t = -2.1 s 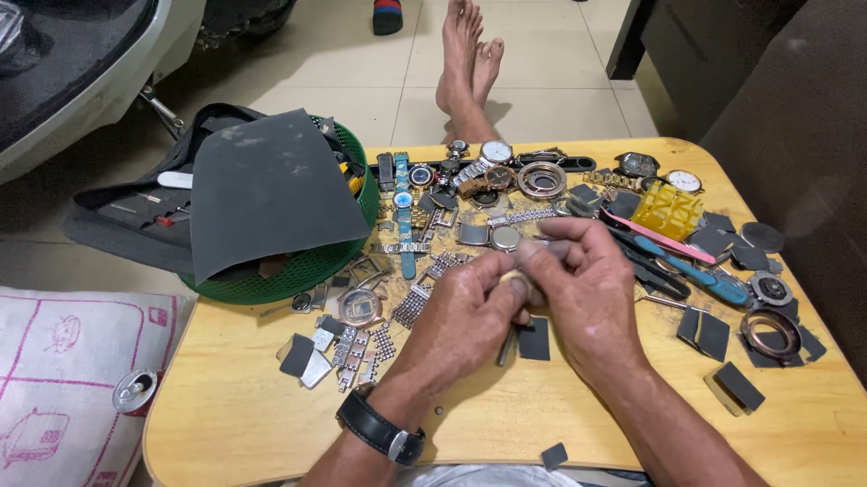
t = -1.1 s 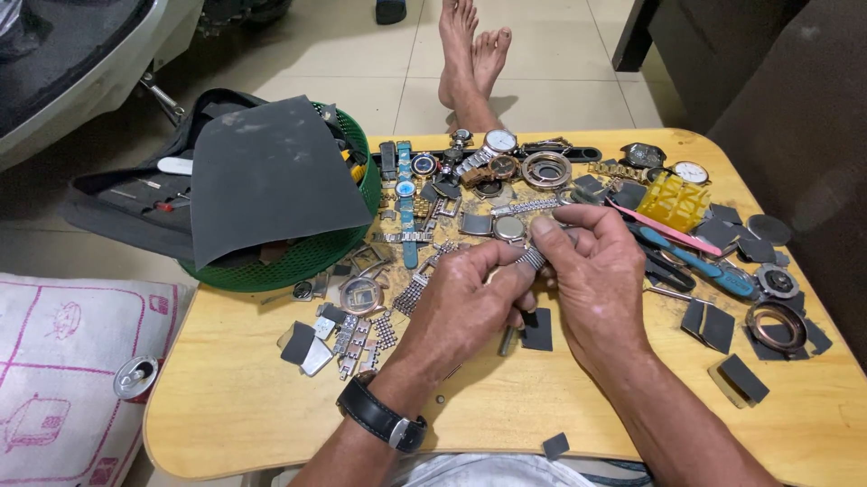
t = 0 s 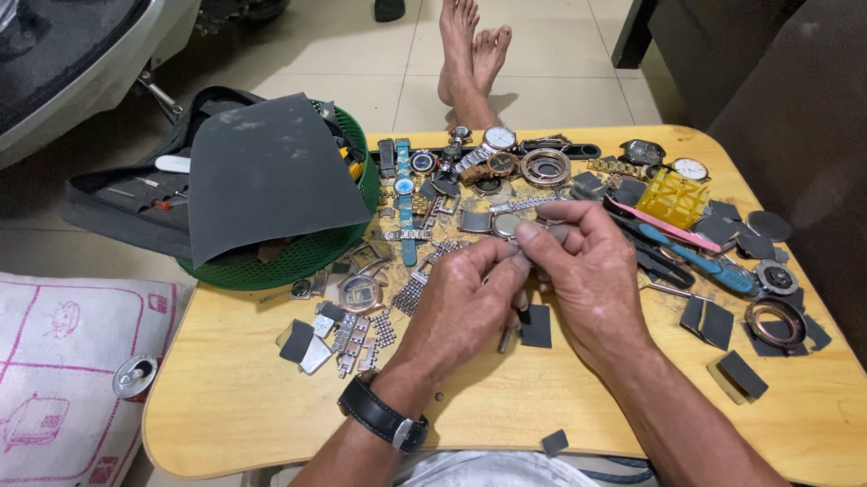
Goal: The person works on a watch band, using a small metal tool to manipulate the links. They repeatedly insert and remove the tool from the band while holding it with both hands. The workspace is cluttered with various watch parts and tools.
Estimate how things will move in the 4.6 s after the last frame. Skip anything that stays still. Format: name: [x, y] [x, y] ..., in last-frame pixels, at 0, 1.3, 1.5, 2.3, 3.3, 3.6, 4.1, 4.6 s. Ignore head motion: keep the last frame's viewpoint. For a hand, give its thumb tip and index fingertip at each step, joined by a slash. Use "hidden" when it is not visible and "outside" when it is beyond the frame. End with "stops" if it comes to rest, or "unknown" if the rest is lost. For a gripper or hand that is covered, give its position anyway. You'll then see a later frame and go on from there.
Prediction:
left hand: [520, 268]/[533, 282] [504, 259]/[524, 276] [517, 270]/[534, 282] [511, 258]/[527, 276] [508, 265]/[526, 277] [513, 276]/[530, 272] stops

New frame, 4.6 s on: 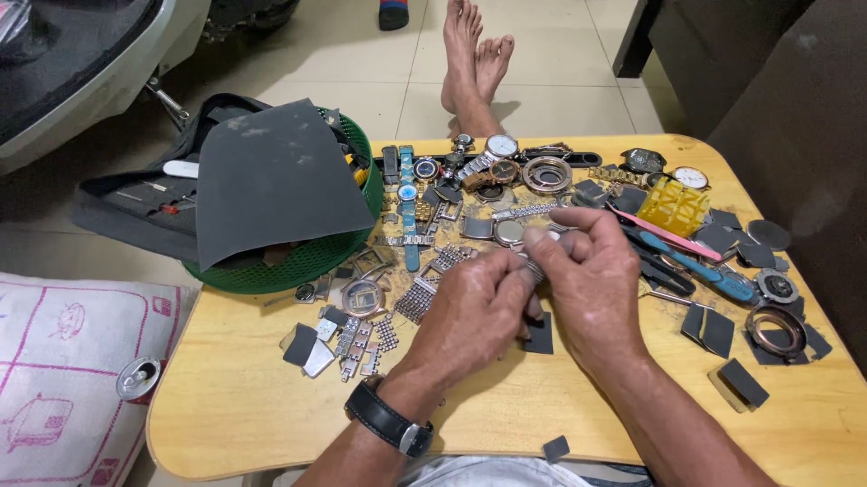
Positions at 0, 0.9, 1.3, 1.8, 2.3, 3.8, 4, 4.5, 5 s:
left hand: [521, 278]/[535, 294] [514, 270]/[531, 286] [520, 274]/[534, 290] [509, 265]/[526, 280] [509, 267]/[527, 281] [518, 274]/[535, 286] [509, 268]/[528, 280] stops
right hand: [534, 230]/[558, 213] [527, 231]/[547, 213] [537, 227]/[557, 213] [529, 234]/[553, 215] [525, 234]/[550, 213] [527, 230]/[536, 209] [525, 240]/[541, 213] [521, 239]/[542, 216] [515, 241]/[539, 214]

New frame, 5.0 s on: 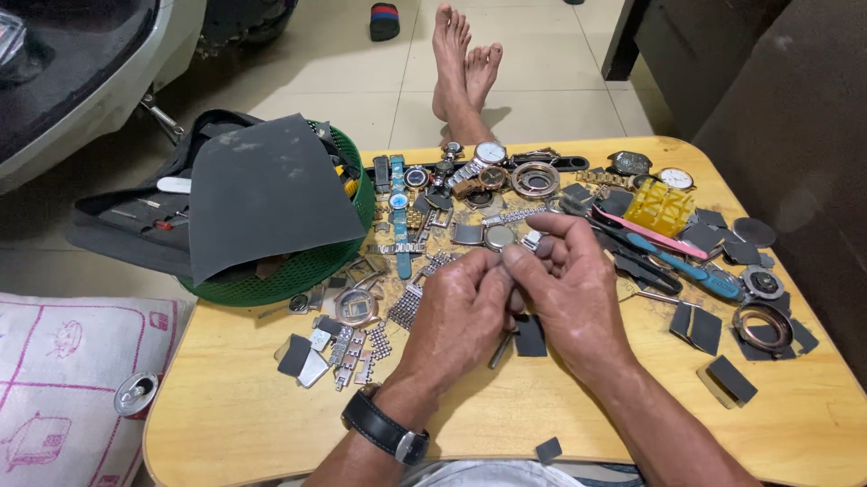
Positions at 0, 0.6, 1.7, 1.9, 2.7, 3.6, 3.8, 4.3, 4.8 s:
left hand: [499, 276]/[520, 293] [501, 278]/[522, 286] [500, 278]/[517, 294] [503, 278]/[517, 292] [504, 288]/[525, 282] [502, 279]/[517, 278] [500, 277]/[517, 279] [501, 275]/[512, 275] [512, 274]/[518, 283]
right hand: [505, 249]/[528, 222] [519, 241]/[538, 220] [516, 244]/[543, 221] [531, 235]/[548, 220] [511, 248]/[532, 223] [494, 254]/[517, 228] [516, 244]/[530, 232] [505, 246]/[531, 218] [526, 236]/[543, 220]

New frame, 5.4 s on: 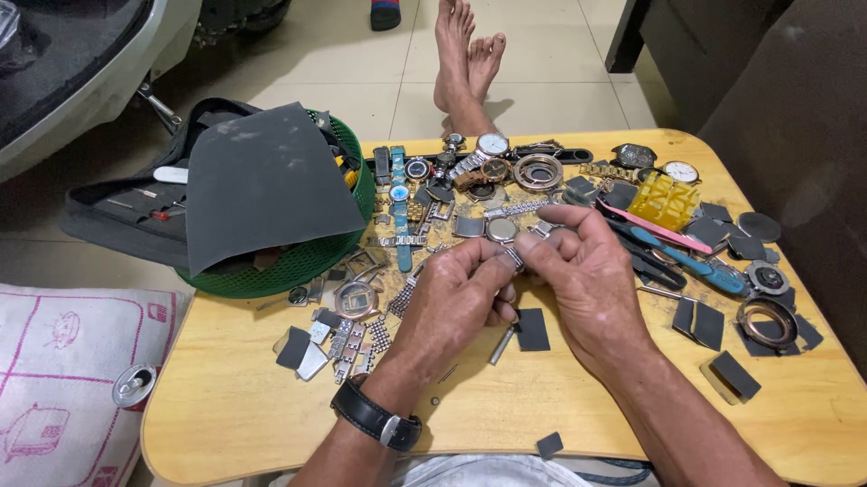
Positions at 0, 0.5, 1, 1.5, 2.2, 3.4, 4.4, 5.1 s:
wristwatch with silver link band: [516, 257] [519, 256] [509, 259] [519, 266] [516, 279] [525, 274] [517, 275] [517, 273]
left hand: [507, 263]/[516, 274] [504, 260]/[516, 276] [500, 260]/[519, 269] [515, 273]/[530, 279] [510, 269]/[531, 276] [518, 286]/[533, 295] [506, 273]/[528, 277] [514, 277]/[526, 271]
right hand: [515, 236]/[540, 210] [512, 237]/[539, 206] [512, 231]/[516, 219] [522, 232]/[528, 224] [505, 247]/[525, 224] [526, 226]/[540, 226] [509, 242]/[528, 221] [522, 240]/[540, 222]

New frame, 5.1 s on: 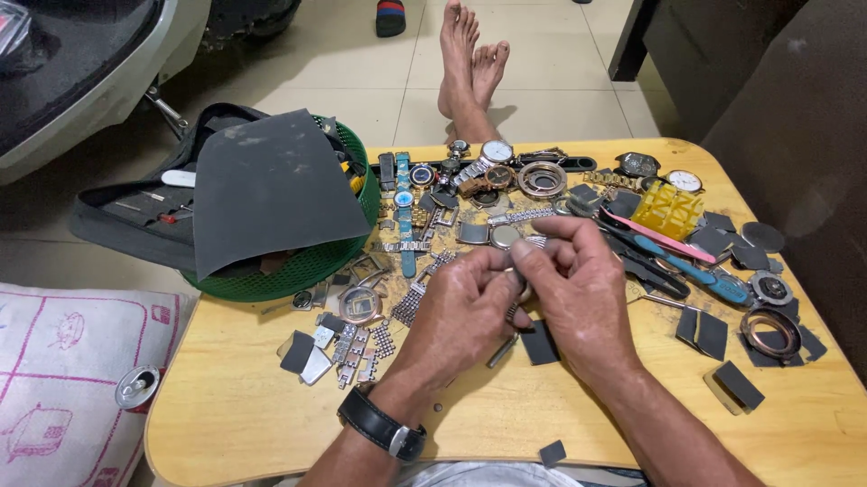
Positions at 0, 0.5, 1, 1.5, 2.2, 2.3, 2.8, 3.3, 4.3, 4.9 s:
small folded dark sandpaper piece: hidden hidden hidden hidden hidden hidden hidden [553, 240] [543, 247] [537, 252]
left hand: [514, 281]/[526, 275] [515, 286]/[530, 274] [516, 282]/[527, 272] [514, 281]/[526, 270] [513, 280]/[522, 270] [518, 283]/[528, 274] [518, 285]/[529, 271] [521, 287]/[533, 275] [522, 301]/[534, 291] [524, 284]/[529, 301]
right hand: [523, 244]/[541, 226] [512, 245]/[541, 222] [515, 246]/[541, 223] [507, 248]/[534, 224] [511, 247]/[539, 225] [540, 231]/[555, 220] [542, 229]/[561, 218] [541, 230]/[557, 218] [552, 223]/[563, 218] [538, 255]/[543, 223]

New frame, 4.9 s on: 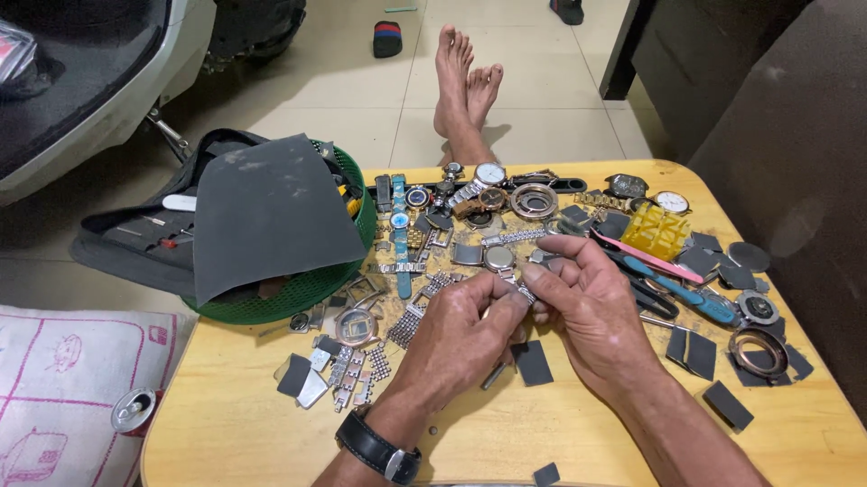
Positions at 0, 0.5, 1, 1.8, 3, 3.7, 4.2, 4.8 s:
wristwatch with silver link band: [522, 289] [517, 283] [518, 294] [523, 281] [521, 286] [507, 282] [506, 287] [504, 290]
small folded dark sandpaper piece: [533, 271] [528, 275] hidden hidden hidden [526, 278] [521, 278] [515, 278]
left hand: [520, 304]/[525, 321] [514, 298]/[522, 309] [512, 296]/[524, 313] [507, 297]/[524, 308] [505, 298]/[523, 307] [497, 290]/[516, 295] [493, 291]/[517, 286] [500, 295]/[499, 247]
right hand: [534, 275]/[539, 242] [534, 266]/[535, 247] [519, 276]/[523, 249] [517, 267]/[542, 240] [510, 272]/[537, 241] [536, 263]/[547, 248] [520, 262]/[536, 254] [523, 262]/[538, 257]

